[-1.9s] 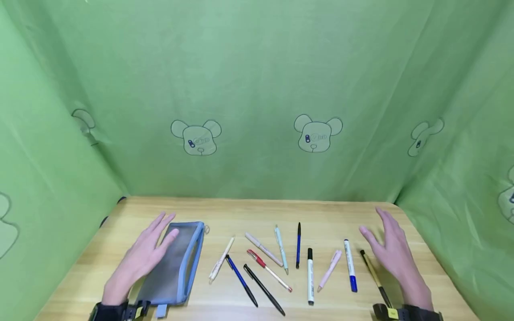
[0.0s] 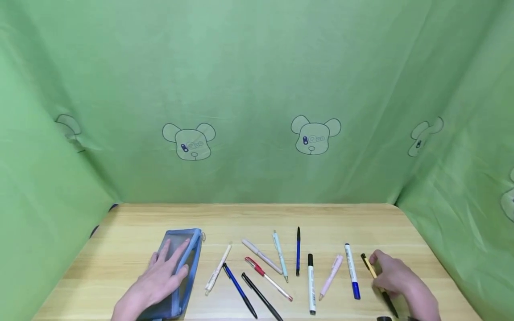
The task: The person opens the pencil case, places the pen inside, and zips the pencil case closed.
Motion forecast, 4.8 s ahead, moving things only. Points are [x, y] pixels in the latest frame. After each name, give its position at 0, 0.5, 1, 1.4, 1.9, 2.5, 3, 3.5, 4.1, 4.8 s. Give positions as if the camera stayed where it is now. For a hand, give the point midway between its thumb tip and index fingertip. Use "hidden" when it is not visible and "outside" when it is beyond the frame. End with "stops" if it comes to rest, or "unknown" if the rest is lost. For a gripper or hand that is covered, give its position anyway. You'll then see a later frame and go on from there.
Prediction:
yellow and black pen: [379, 284] [378, 279] [363, 267] [347, 260] [338, 257] [323, 253] [309, 251] [294, 250] [279, 251] [258, 256]
right hand: [373, 274] [371, 267] [358, 256] [342, 249] [333, 246] [319, 242] [304, 238] [292, 238] [278, 240] [256, 248]

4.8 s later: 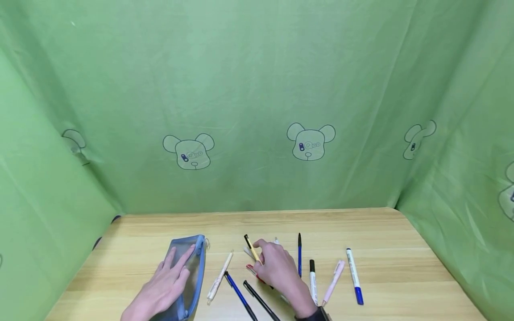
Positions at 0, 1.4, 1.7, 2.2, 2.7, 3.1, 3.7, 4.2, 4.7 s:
yellow and black pen: [259, 261] [222, 273] [214, 274] [206, 276] hidden hidden hidden hidden hidden
right hand: [257, 254] [223, 267] [216, 269] [207, 269] [208, 267] [226, 261] [274, 242] [325, 237] [352, 250]

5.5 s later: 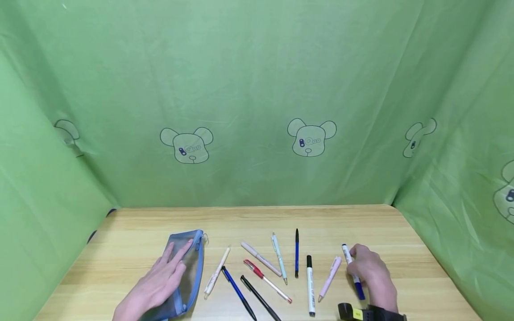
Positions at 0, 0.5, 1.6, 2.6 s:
white marker with blue cap: [353, 272] [342, 253] [278, 237] [247, 244]
right hand: [352, 264] [341, 245] [277, 234] [245, 240]

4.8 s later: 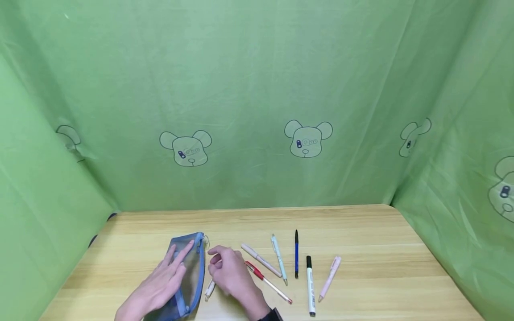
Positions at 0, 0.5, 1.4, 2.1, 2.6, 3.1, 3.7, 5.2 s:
pink click pen: [330, 278] [330, 278] [330, 278] [329, 278] [328, 277] [331, 277] [321, 260] [246, 253]
right hand: [212, 260] [244, 244] [316, 242] [334, 268] [331, 273] [334, 272] [321, 248] [246, 248]

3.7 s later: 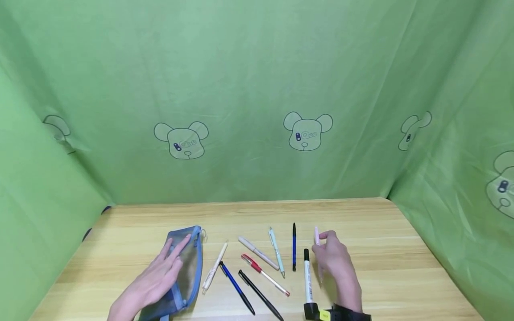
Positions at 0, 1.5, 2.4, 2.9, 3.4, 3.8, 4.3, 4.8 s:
pink click pen: [319, 254] [244, 248] [214, 264] [202, 265] hidden hidden hidden hidden
right hand: [319, 242] [244, 243] [215, 258] [203, 260] [194, 259] [213, 245] [245, 235] [270, 234]

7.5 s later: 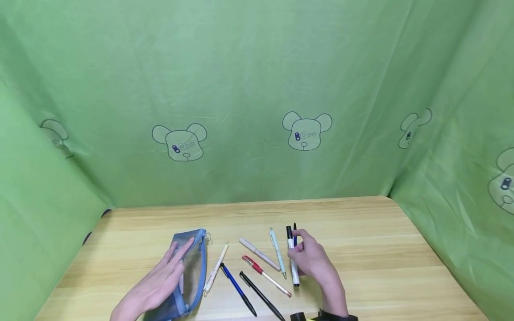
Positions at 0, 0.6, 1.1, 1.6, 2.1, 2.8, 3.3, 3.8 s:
white marker with black cap: [292, 256] [267, 253] [245, 258] [229, 265] [215, 268] [201, 272] [188, 275] [188, 275]
right hand: [291, 242] [266, 242] [244, 248] [229, 259] [215, 262] [201, 264] [197, 263] [228, 242]

